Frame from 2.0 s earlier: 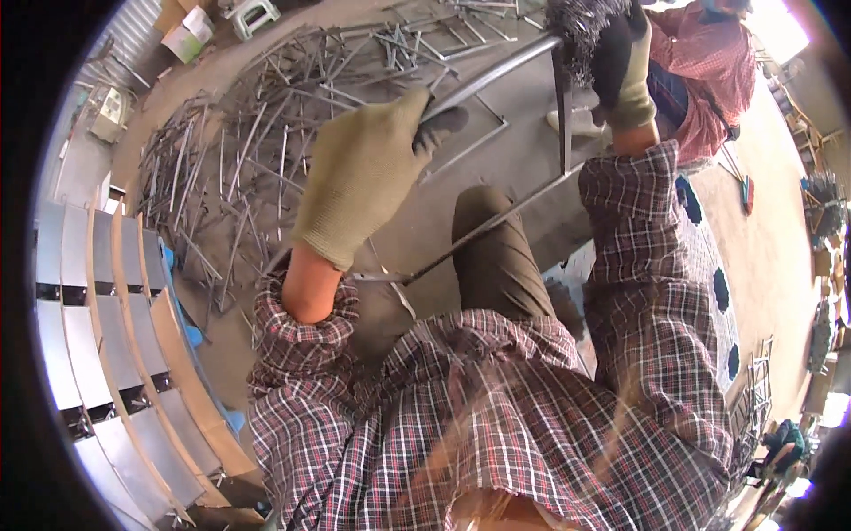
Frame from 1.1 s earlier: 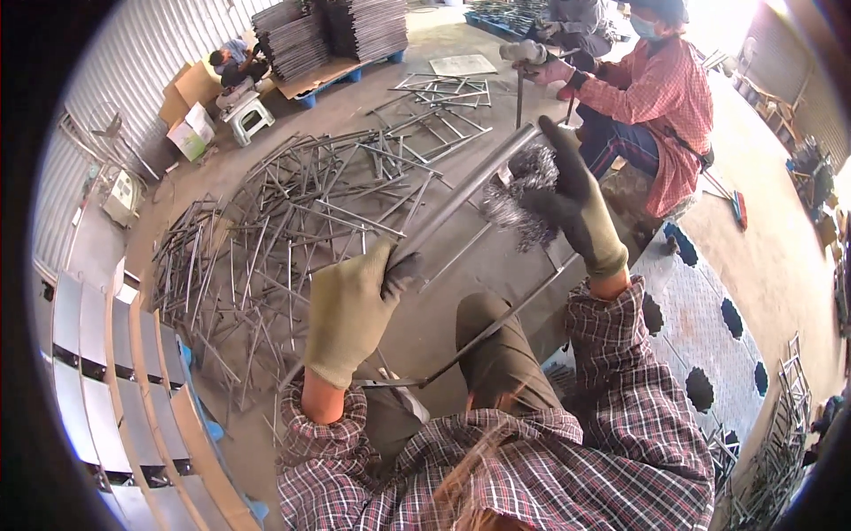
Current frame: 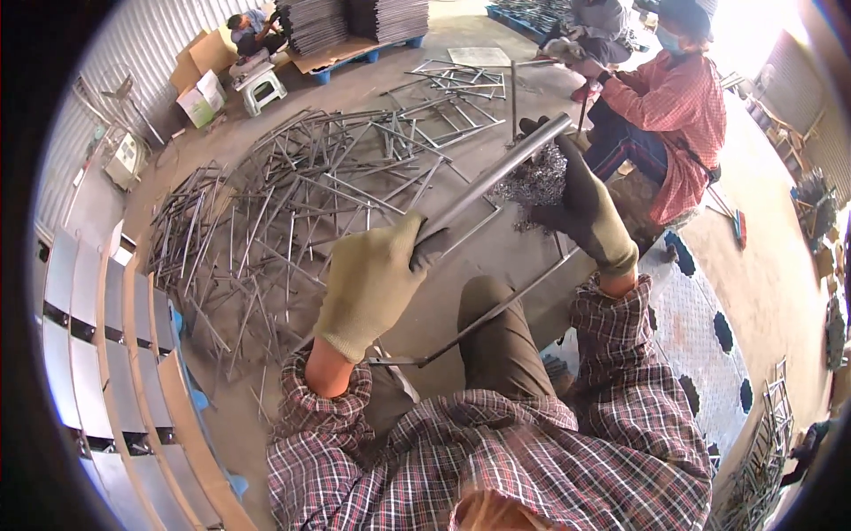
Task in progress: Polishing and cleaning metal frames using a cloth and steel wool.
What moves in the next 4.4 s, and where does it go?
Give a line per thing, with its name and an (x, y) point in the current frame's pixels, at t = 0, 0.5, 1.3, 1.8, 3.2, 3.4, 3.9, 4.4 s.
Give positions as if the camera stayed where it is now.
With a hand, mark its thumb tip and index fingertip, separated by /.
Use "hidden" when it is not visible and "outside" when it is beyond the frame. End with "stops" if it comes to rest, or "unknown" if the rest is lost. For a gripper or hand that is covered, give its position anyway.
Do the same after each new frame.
rectangular metal tube frame: (449, 212) (463, 215) (491, 231) (501, 225) (506, 225) stops
steel wool ball: (535, 183) (549, 179) (566, 201) (573, 194) (581, 192) stops
left hand: (434, 252)/(417, 227) (461, 252)/(431, 229) (469, 268)/(450, 244) (483, 263)/(464, 235) (478, 267)/(468, 230) (486, 260)/(471, 227) (496, 256)/(468, 237) (490, 255)/(471, 231)
right hand: (533, 217)/(546, 134) (526, 211)/(554, 135) (547, 208)/(562, 163) (564, 183)/(578, 161) (570, 184)/(587, 153) (566, 186)/(587, 147) (568, 188)/(586, 162) (569, 187)/(587, 160)

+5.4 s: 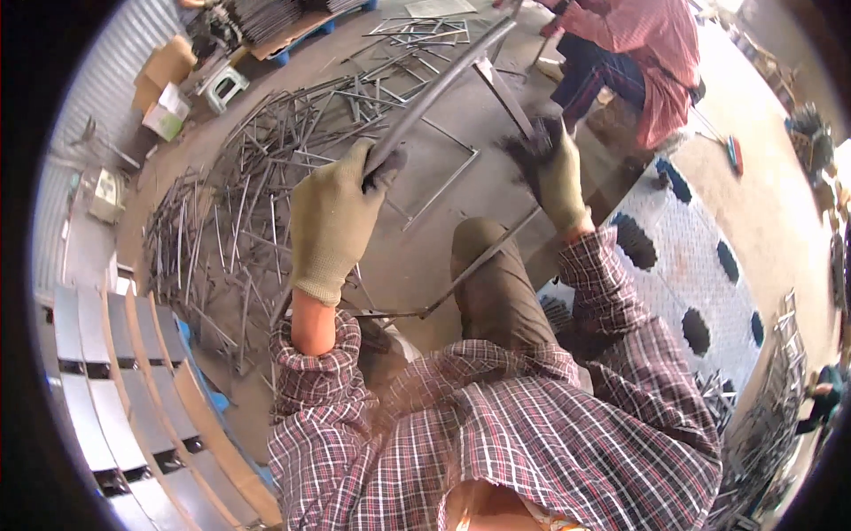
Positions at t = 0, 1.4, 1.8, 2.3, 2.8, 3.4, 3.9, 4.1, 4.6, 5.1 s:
rectangular metal tube frame: (396, 135) (409, 139) (411, 148) (404, 146) (372, 139) (345, 153) (339, 155) (341, 160) (381, 158) (405, 159)
steel wool ball: (527, 146) (534, 149) (541, 189) (535, 189) (644, 169) (590, 181) (589, 181) (591, 189) (590, 182) (579, 171)
left hand: (398, 163)/(370, 155) (415, 168)/(389, 151) (403, 179)/(386, 157) (399, 169)/(372, 164) (369, 170)/(353, 151) (337, 190)/(329, 163) (340, 190)/(331, 167) (343, 199)/(331, 178) (379, 207)/(356, 174) (387, 204)/(376, 179)
right hand: (506, 143)/(527, 120) (521, 150)/(544, 124) (526, 179)/(545, 166) (527, 177)/(536, 163) (649, 158)/(653, 153) (600, 176)/(598, 165) (583, 199)/(596, 172) (605, 193)/(591, 174) (592, 170)/(582, 164) (570, 160)/(569, 155)

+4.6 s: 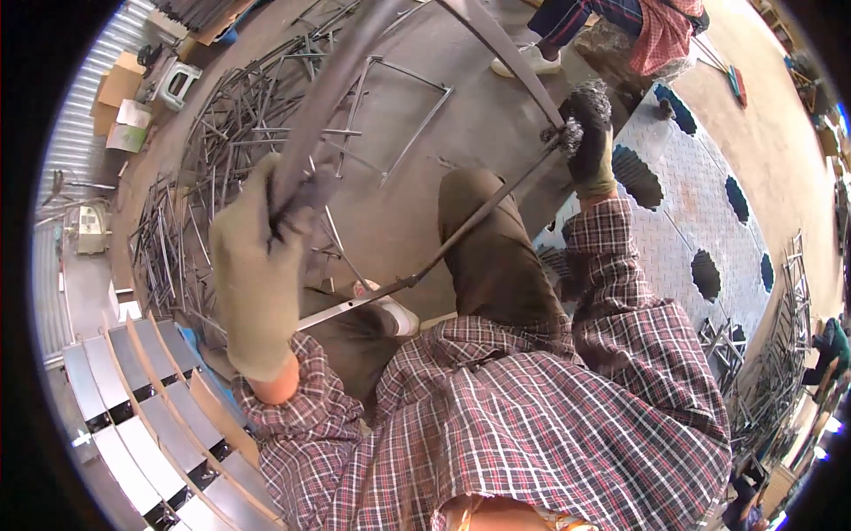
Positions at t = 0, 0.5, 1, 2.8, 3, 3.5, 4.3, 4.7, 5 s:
rectangular metal tube frame: (303, 138) (332, 131) (167, 283) (320, 89) (334, 56) (315, 77) (302, 113) (333, 73) (304, 91)
steel wool ball: (581, 114) (566, 102) hidden (526, 32) (521, 159) (526, 176) (522, 103) outside (531, 176)
left hand: (311, 199)/(280, 164) (322, 192)/(303, 164) (195, 325)/(195, 301) (310, 136)/(273, 147) (319, 109)/(284, 113) (311, 107)/(266, 138) (308, 161)/(269, 158) (334, 130)/(298, 126) (273, 152)/(251, 163)
right hand: (582, 100)/(569, 93) (554, 90)/(552, 84) unknown

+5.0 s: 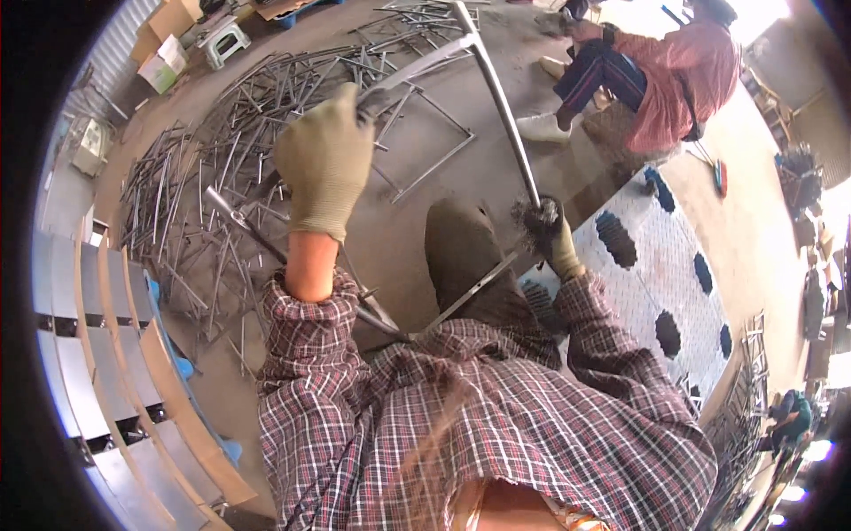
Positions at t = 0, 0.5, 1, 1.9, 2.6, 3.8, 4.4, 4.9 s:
rectangular metal tube frame: (392, 82) (338, 91) (293, 6) (406, 116) (417, 148) (449, 144) (444, 115) (451, 133)
steel wool ball: (537, 219) (534, 179) (404, 8) (494, 94) (446, 135) (463, 119) (726, 147) (559, 92)
left hand: (375, 110)/(347, 111) (293, 141)/(278, 130) (225, 217)/(225, 197) (383, 154)/(355, 125) (411, 160)/(387, 133) (439, 162)/(413, 136) (411, 151)/(393, 130) (425, 172)/(403, 144)
right hand: (533, 225)/(528, 209) (535, 168)/(540, 147) (421, 29)/outside (486, 115)/(465, 58) (461, 149)/(421, 94) (476, 148)/(452, 85) (712, 150)/(747, 138) (557, 78)/(550, 67)

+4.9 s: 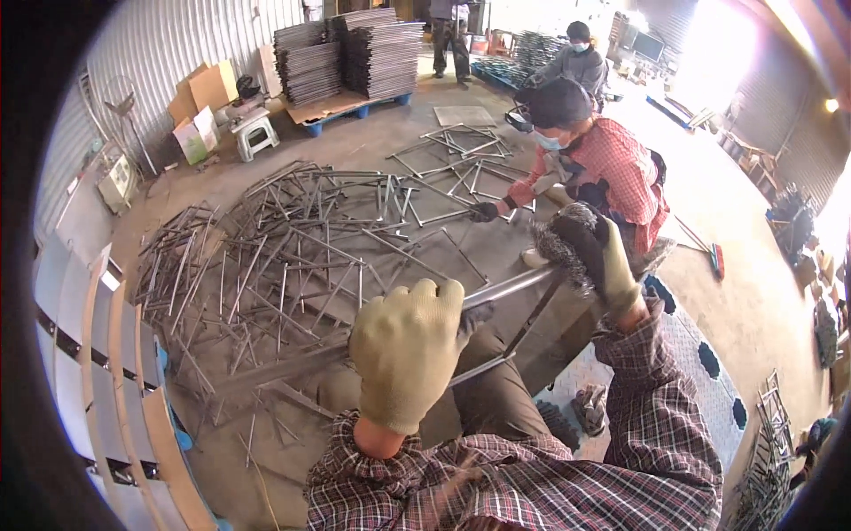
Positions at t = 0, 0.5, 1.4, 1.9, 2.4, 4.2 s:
rectangular metal tube frame: (481, 296) (465, 286) (459, 264) (455, 265) (458, 268) (483, 245)
steel wool ball: (565, 246) (549, 228) (511, 326) (517, 304) (542, 273) (655, 292)
left hand: (459, 326)/(444, 306) (438, 307)/(425, 293) (433, 292)/(429, 270) (437, 291)/(421, 276) (438, 290)/(418, 278) (454, 269)/(417, 248)
right hand: (563, 234)/(557, 223) (551, 223)/(543, 195) (517, 301)/(516, 295) (533, 293)/(524, 285) (525, 290)/(525, 279) (672, 321)/(677, 286)

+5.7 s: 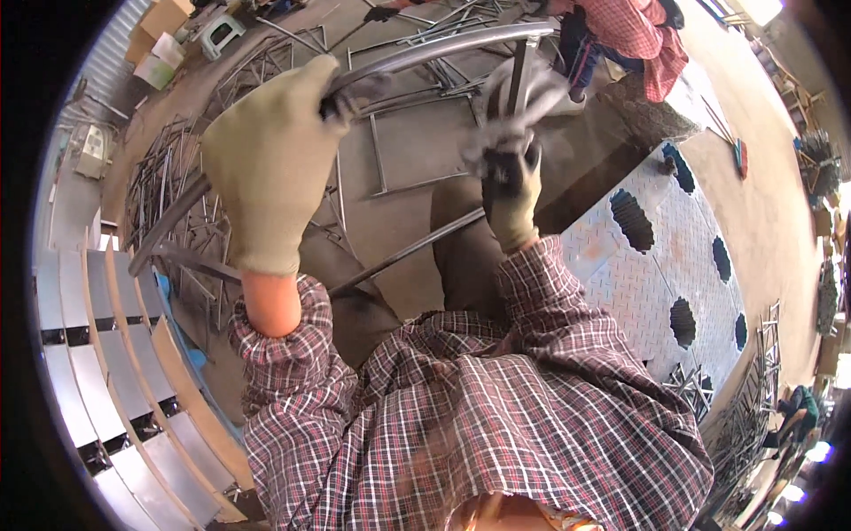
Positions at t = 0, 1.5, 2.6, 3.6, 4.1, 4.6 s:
rectangular metal tube frame: (366, 72) (389, 77) (400, 81) stops
gray cloth rag: (512, 117) (475, 167) (496, 149) (481, 186) stops
left hand: (351, 98)/(321, 72) (368, 109)/(342, 90) (370, 122)/(340, 102) (368, 129)/(339, 108) stops
right hand: (486, 159)/(493, 139) (528, 165)/(507, 179) (529, 150)/(509, 168) (512, 183)/(498, 201) stops

